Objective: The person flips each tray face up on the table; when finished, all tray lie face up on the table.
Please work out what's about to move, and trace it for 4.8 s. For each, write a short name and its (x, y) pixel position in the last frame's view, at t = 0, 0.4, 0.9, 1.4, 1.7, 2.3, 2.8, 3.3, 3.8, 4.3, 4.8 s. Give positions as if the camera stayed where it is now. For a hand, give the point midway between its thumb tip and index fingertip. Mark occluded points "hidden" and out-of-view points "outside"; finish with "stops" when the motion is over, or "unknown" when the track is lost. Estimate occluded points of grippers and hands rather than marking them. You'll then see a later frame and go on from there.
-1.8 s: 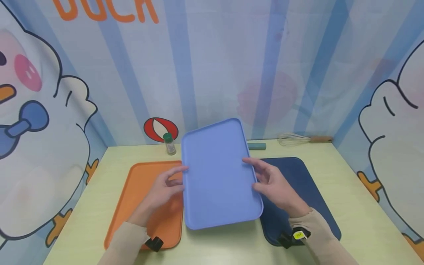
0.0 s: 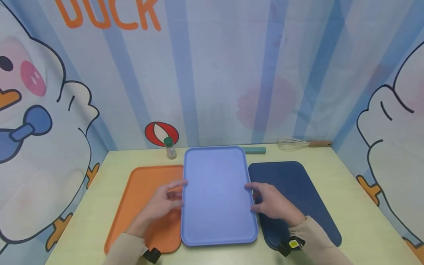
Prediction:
light blue tray: (217, 193) (218, 196) (219, 198) (219, 200) stops
left hand: (188, 187) (189, 189) (190, 189) (192, 187) (194, 187) (198, 189) (199, 189) (199, 189) (202, 188) (215, 187) (234, 192)
right hand: (245, 193) (245, 194) (246, 197) (246, 198) (246, 198) (245, 200) (244, 200) (244, 200) (249, 196) (255, 194) (267, 191)

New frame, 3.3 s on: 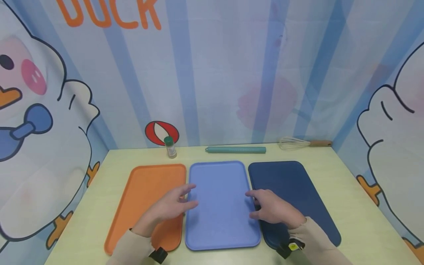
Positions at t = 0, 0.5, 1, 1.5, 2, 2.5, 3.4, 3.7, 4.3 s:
left hand: (199, 188) (202, 187) (214, 187) (233, 191) (252, 191) (262, 189) (271, 190) stops
right hand: (244, 199) (248, 195) (255, 193) (267, 190) (282, 187) (302, 189) (306, 193) stops

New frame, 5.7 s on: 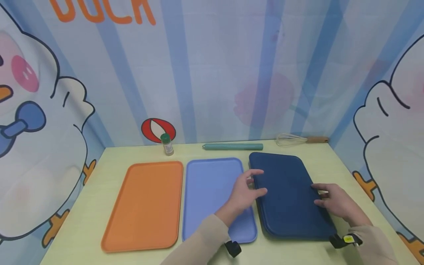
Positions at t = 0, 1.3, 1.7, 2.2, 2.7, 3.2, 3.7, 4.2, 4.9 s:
dark navy tray: (289, 194) (284, 190) (284, 190) (285, 189) (284, 189) (284, 189) (283, 186) (281, 184) (279, 187)
left hand: (261, 177) (257, 165) (258, 164) (258, 159) (259, 158) (261, 157) (263, 152) (265, 148) (267, 148)
right hand: (305, 189) (292, 185) (286, 180) (276, 172) (265, 177) (261, 183) (263, 179) (265, 175) (266, 176)

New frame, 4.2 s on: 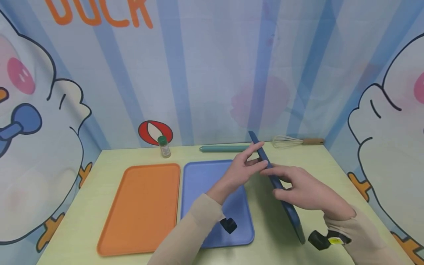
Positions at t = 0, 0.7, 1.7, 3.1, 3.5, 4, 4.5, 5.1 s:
dark navy tray: (277, 185) (275, 188) (278, 189) (278, 182) (277, 176) (276, 174) (274, 174) (273, 177)
left hand: (261, 150) (263, 150) (267, 149) (240, 170) (241, 181) (238, 180) stops
right hand: (261, 177) (263, 177) (275, 177) (291, 170) (295, 166) (299, 167) (296, 169) (294, 176)

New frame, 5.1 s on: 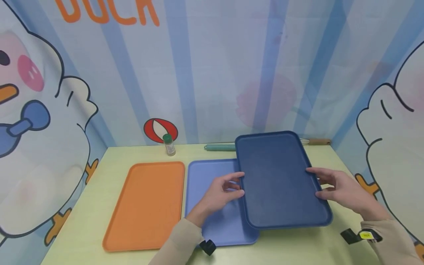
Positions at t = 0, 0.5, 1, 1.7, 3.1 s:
dark navy tray: (279, 177) (282, 181) (286, 184) (289, 188) (290, 195)
left hand: (241, 179) (246, 182) (251, 186) (257, 192) (270, 193)
right hand: (300, 177) (303, 183) (308, 186) (310, 189) (311, 194)

